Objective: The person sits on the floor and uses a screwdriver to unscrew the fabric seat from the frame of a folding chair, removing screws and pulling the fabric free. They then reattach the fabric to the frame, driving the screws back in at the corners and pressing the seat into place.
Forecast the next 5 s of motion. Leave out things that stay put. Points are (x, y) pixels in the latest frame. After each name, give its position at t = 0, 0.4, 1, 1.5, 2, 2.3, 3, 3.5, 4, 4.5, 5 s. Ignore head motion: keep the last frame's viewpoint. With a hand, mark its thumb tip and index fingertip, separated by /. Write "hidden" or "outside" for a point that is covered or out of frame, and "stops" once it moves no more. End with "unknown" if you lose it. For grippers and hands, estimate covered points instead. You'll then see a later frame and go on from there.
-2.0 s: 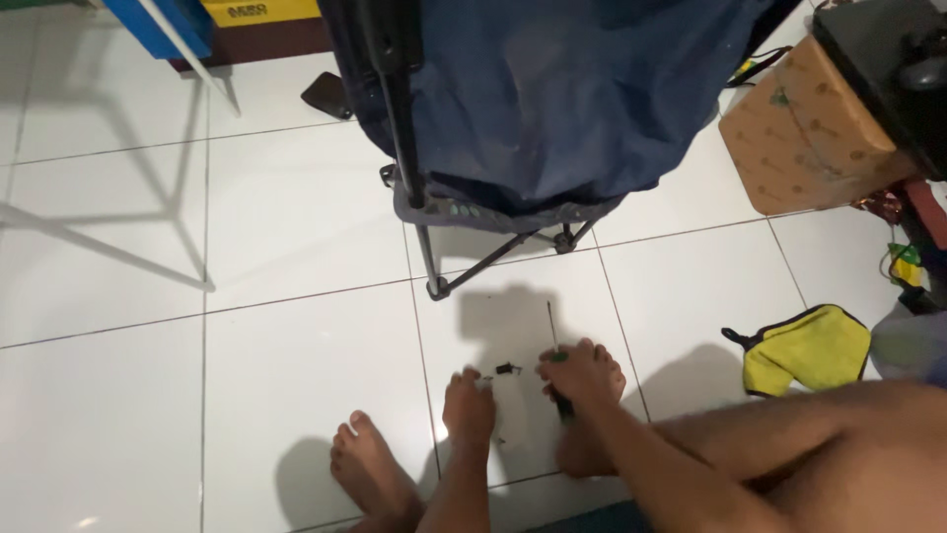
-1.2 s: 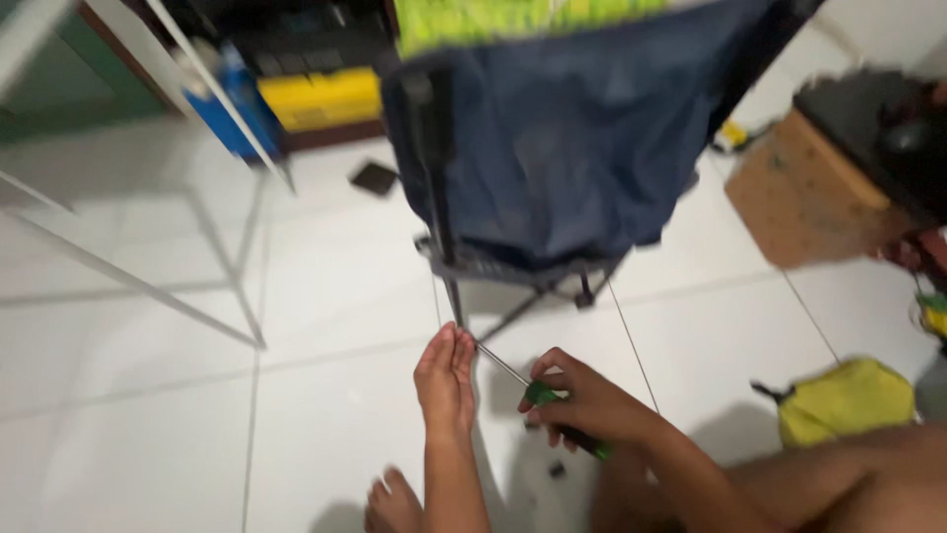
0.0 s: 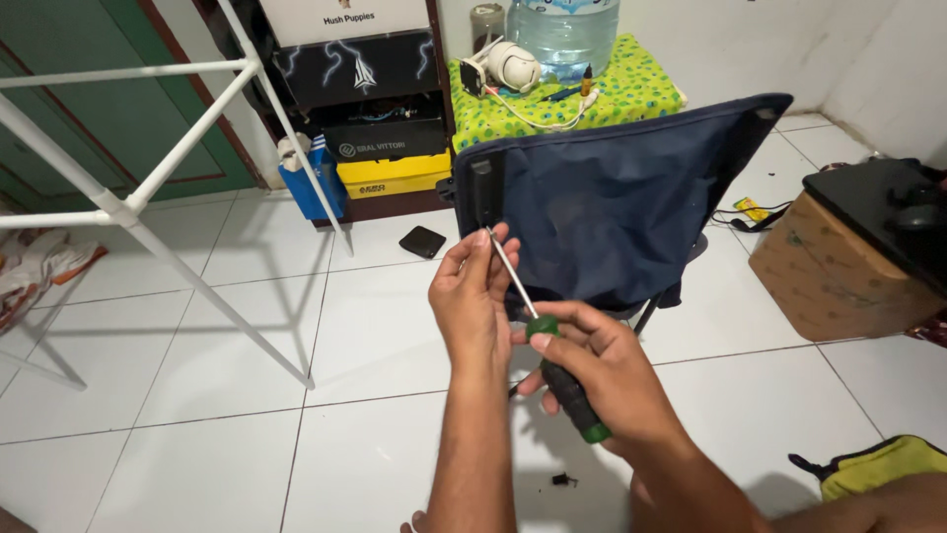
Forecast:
green and black screwdriver: (543, 330) (547, 311) (568, 302) (666, 315) (726, 249) (715, 254) (720, 241) (736, 222) (713, 239) (734, 232) (724, 259)
navy folding chair with leaf-print seat: (599, 222) (599, 222) (594, 231) (623, 253) (631, 264) (636, 254) (649, 243) (648, 240) (638, 239) (635, 248) (638, 248)
small metal screw: (488, 230) (491, 218) (501, 219) (569, 238) (612, 233) (619, 226) (639, 208) (660, 204) (639, 208) (621, 211) (623, 218)
left hand: (480, 238)/(484, 235) (485, 232)/(491, 226) (481, 186)/(500, 181) (550, 222)/(554, 192) (572, 215)/(570, 184) (571, 213)/(568, 183) (591, 199)/(586, 170) (589, 193)/(582, 167) (588, 195)/(570, 177) (595, 200)/(592, 171) (597, 212)/(595, 183)
right hand: (542, 341)/(528, 316) (547, 316)/(535, 296) (567, 303)/(574, 290) (655, 335)/(674, 325) (776, 260)/(802, 244) (786, 279)/(807, 259) (804, 242)/(811, 254) (802, 239)/(818, 231) (806, 229)/(791, 255) (822, 234)/(818, 253) (788, 272)/(789, 277)

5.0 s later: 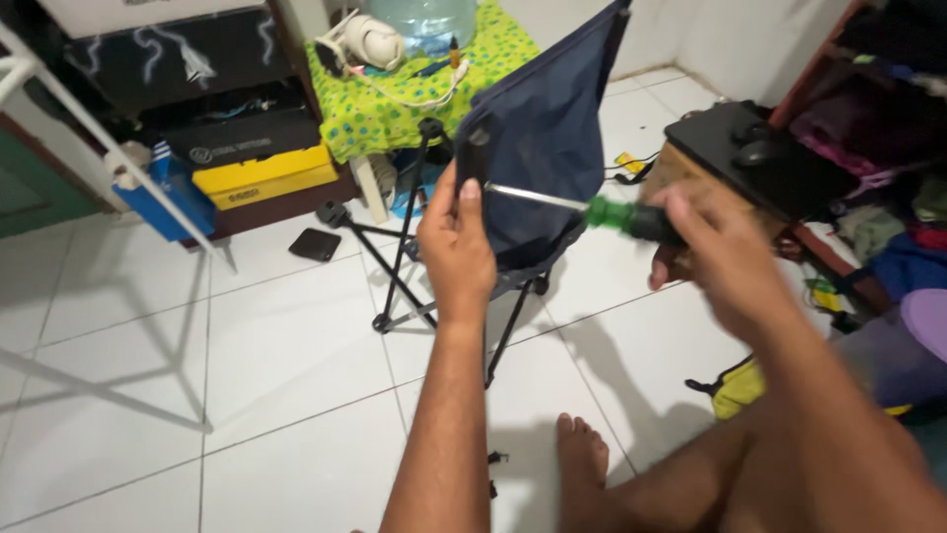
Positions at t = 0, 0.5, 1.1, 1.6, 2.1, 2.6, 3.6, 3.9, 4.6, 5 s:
green and black screwdriver: (602, 212) (609, 207) (582, 235) (589, 331) (509, 491) (485, 453) (672, 196) (644, 204) (624, 197) (628, 185)
navy folding chair with leaf-print seat: (518, 215) (521, 218) (529, 208) (481, 206) (449, 257) (452, 220) (468, 256) (472, 262) (468, 265) (418, 236)
small metal screw: (488, 187) (488, 186) (381, 206) (290, 223) stops
small metal screw: hidden hidden hidden outside outside (527, 464) (609, 212) (588, 210) (566, 196) (572, 192)
left hand: (473, 183)/(467, 153) (473, 185)/(469, 155) (470, 130)/(475, 142) (367, 123)/(381, 159) (290, 185)/(304, 201) (274, 187)/(303, 202) (580, 158)/(580, 125) (585, 156)/(585, 120) (580, 157)/(583, 119) (563, 177)/(608, 101)
right hand: (657, 215)/(659, 219) (672, 229)/(685, 219) (603, 263)/(595, 219) (572, 355)/(566, 356) (481, 514)/(495, 493) (508, 461)/(508, 455) (616, 226)/(611, 215) (589, 217)/(584, 210) (569, 193)/(571, 189) (572, 188)/(577, 186)

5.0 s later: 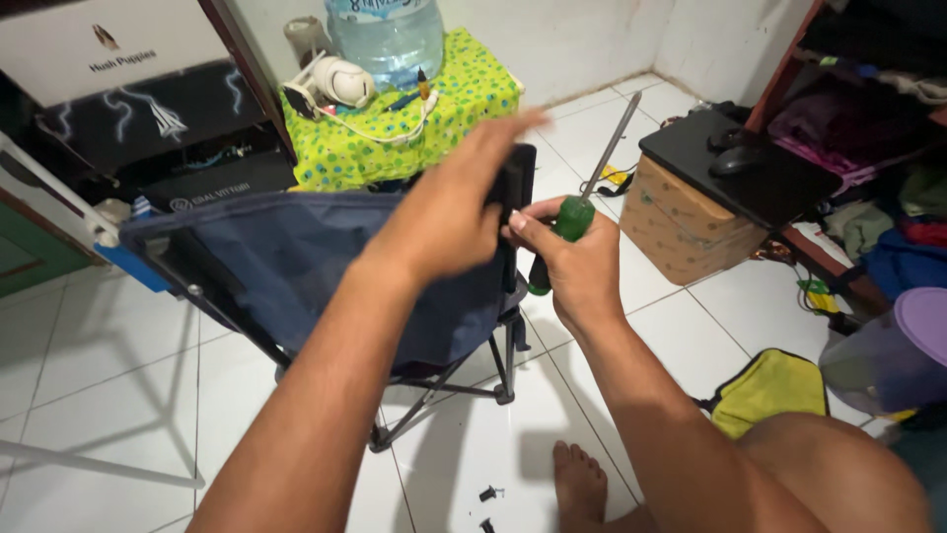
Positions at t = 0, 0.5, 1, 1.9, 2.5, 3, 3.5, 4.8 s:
green and black screwdriver: (576, 213) (574, 214) (601, 308) (611, 289) (635, 160) (625, 155) (619, 159) (596, 179)
navy folding chair with leaf-print seat: (348, 289) (346, 285) (345, 284) (344, 289) (394, 245) stops
small metal screw: (507, 230) (514, 225) (521, 220) (523, 214) (549, 129) (554, 114) (543, 119) (527, 128)
left hand: (499, 214)/(532, 136) (514, 235)/(517, 214) (517, 231)/(524, 213) (519, 219)/(529, 209) (524, 140)/(549, 112) (510, 129)/(544, 108) (517, 135)/(547, 109) (521, 109)/(501, 81)
right hand: (519, 220)/(524, 217) (522, 226)/(537, 226) (614, 352)/(631, 320) (618, 321)/(637, 278) (679, 146)/(691, 153) (661, 159)/(684, 147) (655, 180)/(676, 171) (597, 174)/(603, 183)

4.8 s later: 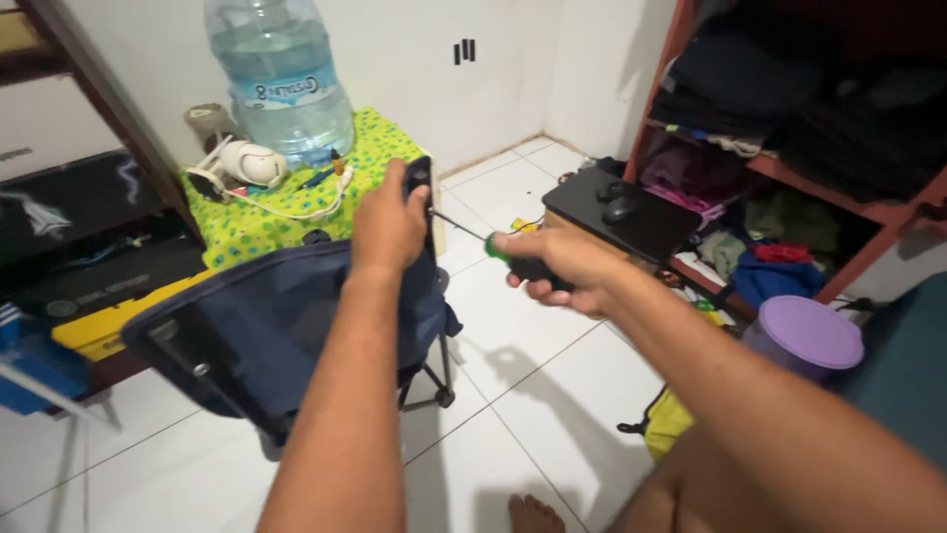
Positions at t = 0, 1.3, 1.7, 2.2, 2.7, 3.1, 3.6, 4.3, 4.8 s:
green and black screwdriver: (499, 246) (496, 250) (504, 259) (503, 263) (495, 266) (503, 266) (500, 278) (505, 310) (493, 370)
navy folding chair with leaf-print seat: (311, 326) (308, 338) (310, 342) (311, 347) (298, 347) (302, 349) (297, 350) (305, 351) (290, 457)
small metal screw: (431, 210) (435, 220) (440, 226) (439, 228) (438, 229) (439, 231) (437, 232) hidden hidden
left hand: (426, 190)/(405, 166) (431, 196)/(407, 177) (432, 203)/(409, 181) (435, 204)/(408, 181) (430, 204)/(403, 181) (431, 207)/(407, 186) (433, 209)/(411, 187) (466, 205)/(435, 197) (276, 461)/(268, 415)
right hand: (498, 242)/(506, 249) (501, 240)/(511, 246) (501, 271)/(513, 257) (503, 265)/(505, 249) (497, 261)/(507, 266) (500, 268)/(517, 259) (504, 264)/(509, 258) (523, 303)/(493, 304) (463, 372)/(475, 372)

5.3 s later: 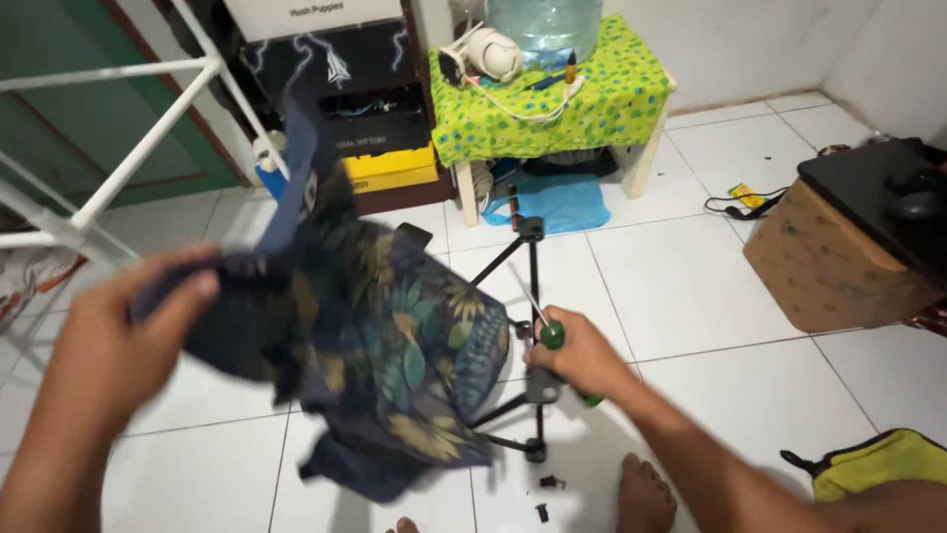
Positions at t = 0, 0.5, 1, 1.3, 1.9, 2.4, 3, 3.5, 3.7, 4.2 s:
green and black screwdriver: (552, 335) (515, 341) (510, 282) (575, 246) (576, 354) (628, 246) (638, 299) (613, 307) (612, 307) (621, 293)
navy folding chair with leaf-print seat: (392, 341) (413, 270) (409, 258) (417, 252) (412, 262) (417, 269) (438, 273) (419, 267) (415, 260) (406, 264)
left hand: (208, 287)/(200, 263) (260, 231)/(199, 217) (346, 337)/(349, 350) (339, 283)/(351, 276) (297, 331)/(316, 310) (364, 395)/(375, 391) (465, 300)/(439, 245) (521, 263)/(494, 212) (515, 263)/(493, 215) (498, 246)/(490, 205)
right hand: (526, 358)/(543, 346) (502, 355)/(506, 342) (507, 302)/(511, 283) (551, 271)/(550, 261) (544, 339)/(560, 348) (597, 252)/(602, 229) (613, 304)/(615, 289) (592, 321)/(590, 304) (591, 323)/(589, 308) (594, 309)/(589, 289)

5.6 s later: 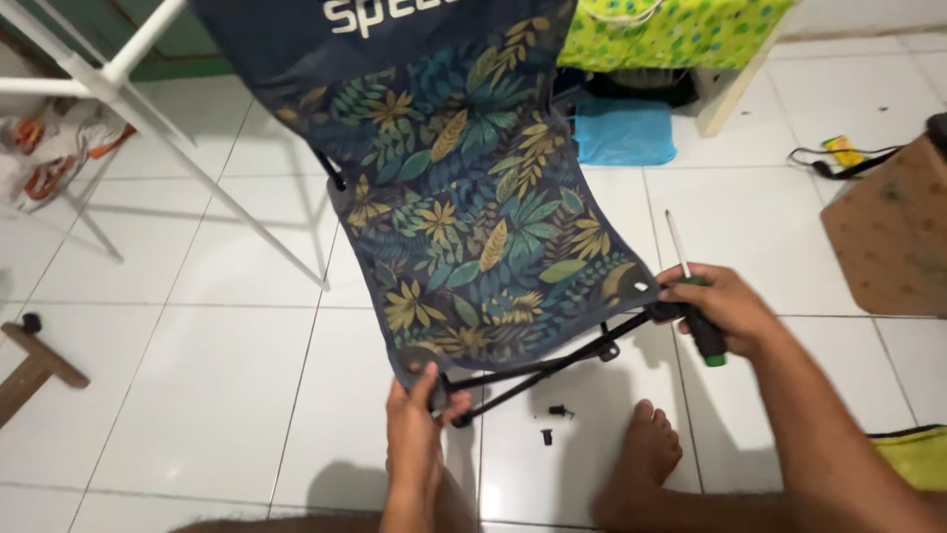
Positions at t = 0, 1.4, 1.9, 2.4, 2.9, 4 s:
green and black screwdriver: (692, 286) (682, 258) (672, 302) (660, 301) stops
navy folding chair with leaf-print seat: (466, 200) (496, 149) (488, 156) (490, 162) (495, 153) (483, 160)
left hand: (429, 366)/(429, 363) (393, 283)/(400, 291) (379, 304)/(374, 297) (373, 293)/(373, 282) (383, 286)/(383, 284) (372, 298)/(372, 295)
right hand: (663, 291)/(657, 283) (641, 247)/(648, 255) (646, 282)/(644, 271) (634, 288)/(631, 271) (629, 295)/(628, 277) (636, 290)/(634, 273)

